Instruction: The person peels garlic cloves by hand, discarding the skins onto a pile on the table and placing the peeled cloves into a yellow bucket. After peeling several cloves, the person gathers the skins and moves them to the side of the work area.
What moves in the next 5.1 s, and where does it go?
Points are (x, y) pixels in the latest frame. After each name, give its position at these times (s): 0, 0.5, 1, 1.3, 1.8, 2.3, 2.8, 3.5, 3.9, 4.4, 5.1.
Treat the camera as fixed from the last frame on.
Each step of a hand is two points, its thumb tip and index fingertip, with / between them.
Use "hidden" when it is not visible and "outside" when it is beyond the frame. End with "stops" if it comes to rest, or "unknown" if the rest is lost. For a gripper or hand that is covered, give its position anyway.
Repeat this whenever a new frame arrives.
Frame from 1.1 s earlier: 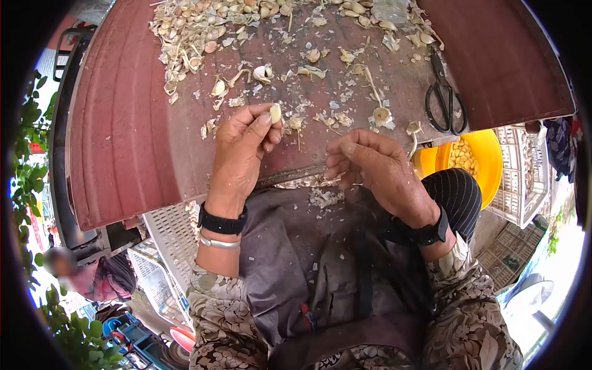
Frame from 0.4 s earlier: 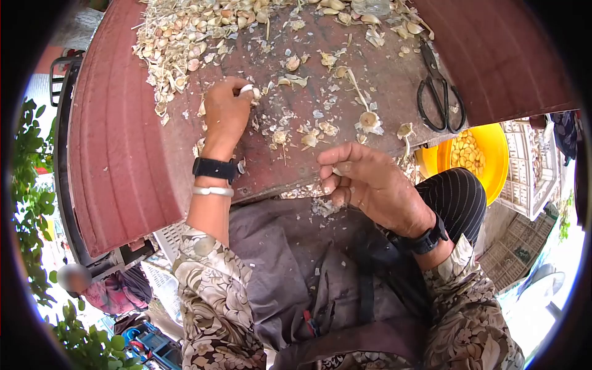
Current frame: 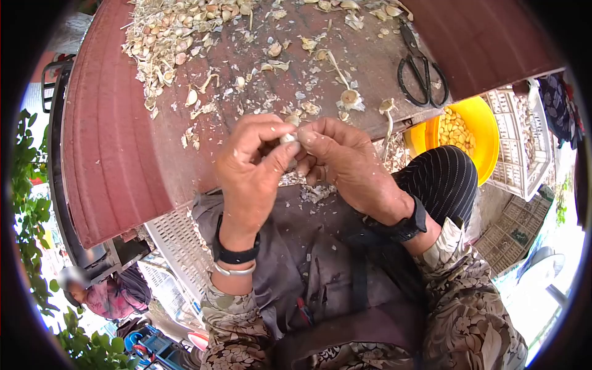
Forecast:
pale garlic clove: (321, 154) (324, 168) (297, 223) (284, 239) (318, 250) (355, 261) hidden hidden hidden hidden hidden
white garlic clove: (288, 140) (262, 203) hidden hidden hidden hidden hidden hidden hidden hidden hidden
unpeeled garlic clove: (191, 97) (191, 97) (191, 97) (191, 97) (191, 97) (191, 97) (195, 97) (315, 236) (290, 250) (266, 264) hidden
left hand: (290, 141)/(286, 127) (242, 198)/(255, 180) (168, 261)/(158, 252) (288, 252)/(271, 239) outside (311, 258)/(309, 226) (194, 101)/(193, 92) (313, 260)/(305, 235) outside (260, 279)/(269, 249) (178, 245)/(176, 235)
right hand: (314, 130)/(303, 141) (346, 132)/(300, 142) (297, 214)/(277, 178) (287, 227)/(275, 183) (355, 187)/(330, 184) (377, 204)/(344, 229) (500, 164)/(489, 154) (326, 254)/(324, 238) outside (288, 277)/(277, 264) (276, 52)/(268, 50)

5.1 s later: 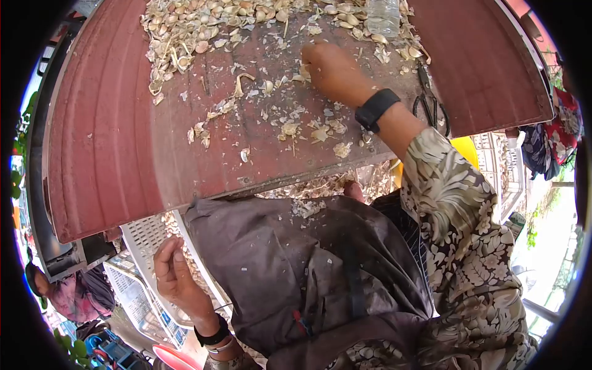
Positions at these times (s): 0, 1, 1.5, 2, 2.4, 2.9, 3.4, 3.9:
unpeeled garlic clove: (304, 68) (235, 186) (199, 269) hidden hidden hidden hidden hidden
loose garlic skins and stems: (296, 125) (296, 125) (296, 125) (296, 125) (296, 125) (296, 125) (301, 119) (319, 182)
left hand: (177, 252)/(174, 241) outside (188, 273)/(190, 259) (167, 251)/(165, 235) (198, 240)/(213, 219) (140, 276)/(134, 260) (221, 107)/(200, 95) (311, 190)/(305, 168)
right hand: (315, 66)/(307, 62) outside (288, 236)/(280, 213) (280, 79)/(278, 75) (254, 148)/(247, 141) (362, 115)/(377, 89) (328, 72)/(332, 52) (334, 214)/(322, 174)

